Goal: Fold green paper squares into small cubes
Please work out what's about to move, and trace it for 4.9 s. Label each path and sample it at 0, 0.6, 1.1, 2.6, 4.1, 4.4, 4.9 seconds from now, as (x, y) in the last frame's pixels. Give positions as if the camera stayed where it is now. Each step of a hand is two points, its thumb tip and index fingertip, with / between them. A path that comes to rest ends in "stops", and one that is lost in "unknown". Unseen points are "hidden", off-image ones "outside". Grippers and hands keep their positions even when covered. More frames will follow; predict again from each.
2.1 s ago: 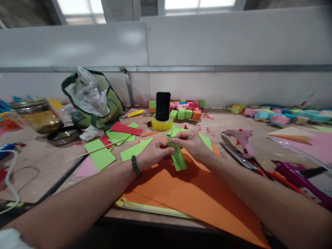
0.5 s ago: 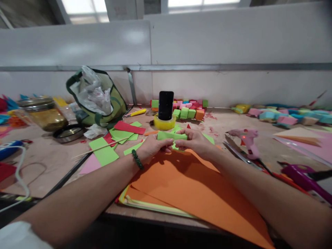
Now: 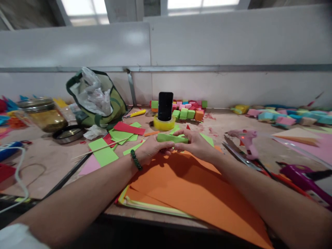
green folded paper: (172, 139) (177, 144) (177, 146) (174, 147) (171, 155) (173, 147) (178, 139)
right hand: (174, 146)/(174, 138) (179, 150)/(180, 145) (182, 145)/(185, 147) (182, 147)/(180, 137) (176, 147)/(179, 149) (182, 145)/(181, 138) (187, 135)/(186, 128)

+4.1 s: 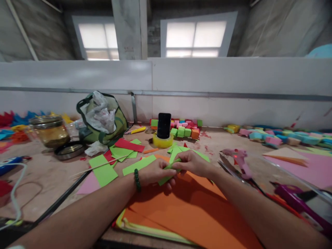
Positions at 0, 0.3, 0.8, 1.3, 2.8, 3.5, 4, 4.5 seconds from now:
green folded paper: (169, 173) (170, 165) (175, 157) (172, 168) (174, 179) (178, 179) (174, 183) (173, 184)
left hand: (181, 169)/(173, 177) (179, 167)/(174, 174) (176, 169)/(171, 174) (176, 158)/(172, 168) (176, 189)/(175, 171) (176, 192)/(178, 196) (176, 209)/(173, 200) (172, 209)/(171, 199)
right hand: (173, 166)/(176, 168) (179, 164)/(178, 157) (183, 154)/(183, 146) (181, 161)/(179, 153) (180, 174)/(179, 168) (182, 181)/(181, 171) (172, 175)/(181, 171) (173, 177)/(180, 170)

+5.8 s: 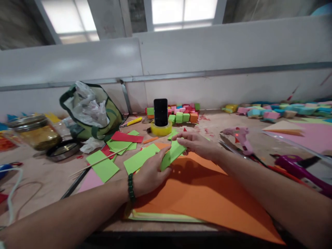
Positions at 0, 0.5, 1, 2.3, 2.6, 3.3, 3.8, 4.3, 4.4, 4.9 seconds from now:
green folded paper: (173, 154) (171, 151) (168, 158) (167, 151) (170, 148) (170, 141) (166, 139) (166, 144) stops
left hand: (173, 168)/(173, 151) (170, 152)/(171, 157) (169, 157)/(171, 156) (167, 152)/(168, 144) unknown
right hand: (176, 145)/(173, 143) (172, 152)/(169, 135) (176, 155)/(165, 134) (185, 149)/(170, 151) (189, 148)/(171, 150) (178, 147)/(173, 146) (175, 144)/(180, 132) (171, 144)/(172, 147) (170, 144)/(173, 148) (170, 147)/(171, 147)

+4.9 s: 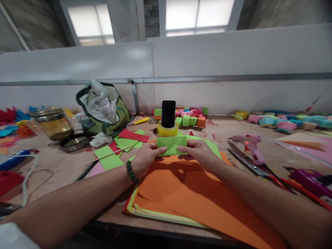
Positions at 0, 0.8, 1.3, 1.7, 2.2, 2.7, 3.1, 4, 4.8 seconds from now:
green folded paper: (172, 146) (172, 146) (172, 146) (174, 147) (173, 145) (173, 146) (173, 146) (173, 152) (175, 153)
left hand: (171, 149)/(170, 148) (170, 148)/(169, 147) (170, 150)/(170, 146) (169, 149)/(170, 148) (172, 148)/(169, 151) (171, 148)/(170, 147) (171, 149)/(170, 147) (170, 150)/(170, 154) (172, 153)/(172, 157)
right hand: (176, 148)/(177, 148) (178, 150)/(177, 149) (180, 150)/(177, 146) (181, 150)/(179, 145) (179, 150)/(178, 145) (180, 150)/(177, 144) (180, 150)/(177, 143) (186, 155)/(179, 152) (185, 147)/(176, 146)

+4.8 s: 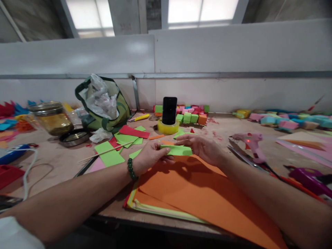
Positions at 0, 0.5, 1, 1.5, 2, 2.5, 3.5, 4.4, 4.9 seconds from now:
green folded paper: (176, 150) (179, 149) (180, 152) (181, 157) (183, 161) (184, 165) (179, 159) (174, 156) (174, 153)
left hand: (173, 150)/(173, 153) (173, 147)/(174, 150) (174, 151)/(176, 158) (175, 156)/(178, 163) (175, 157)/(178, 165) (178, 157)/(177, 165) (172, 152)/(169, 159) (176, 157)/(171, 162) (177, 154)/(172, 160)
right hand: (186, 144)/(177, 143) (176, 152)/(175, 151) (176, 157)/(172, 155) (177, 149)/(178, 151) (176, 150)/(179, 153) (176, 149)/(179, 155) (171, 162)/(168, 155) (176, 164)/(168, 154) (178, 161)/(172, 150)

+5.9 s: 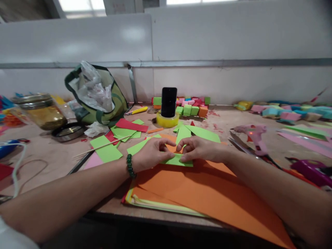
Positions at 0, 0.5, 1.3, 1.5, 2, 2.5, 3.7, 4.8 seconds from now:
left hand: (176, 156)/(176, 149) (172, 161)/(175, 160) (172, 162)/(170, 164) (170, 164)/(172, 166) (163, 168)/(171, 168) (166, 174)/(171, 169) (165, 176)/(171, 171) (165, 179)/(169, 167)
right hand: (181, 161)/(179, 153) (182, 161)/(179, 159) (187, 160)/(180, 162) (186, 161)/(178, 163) (185, 162)/(174, 165) (186, 163)/(176, 166) (174, 160)/(181, 161) (177, 159)/(184, 162)

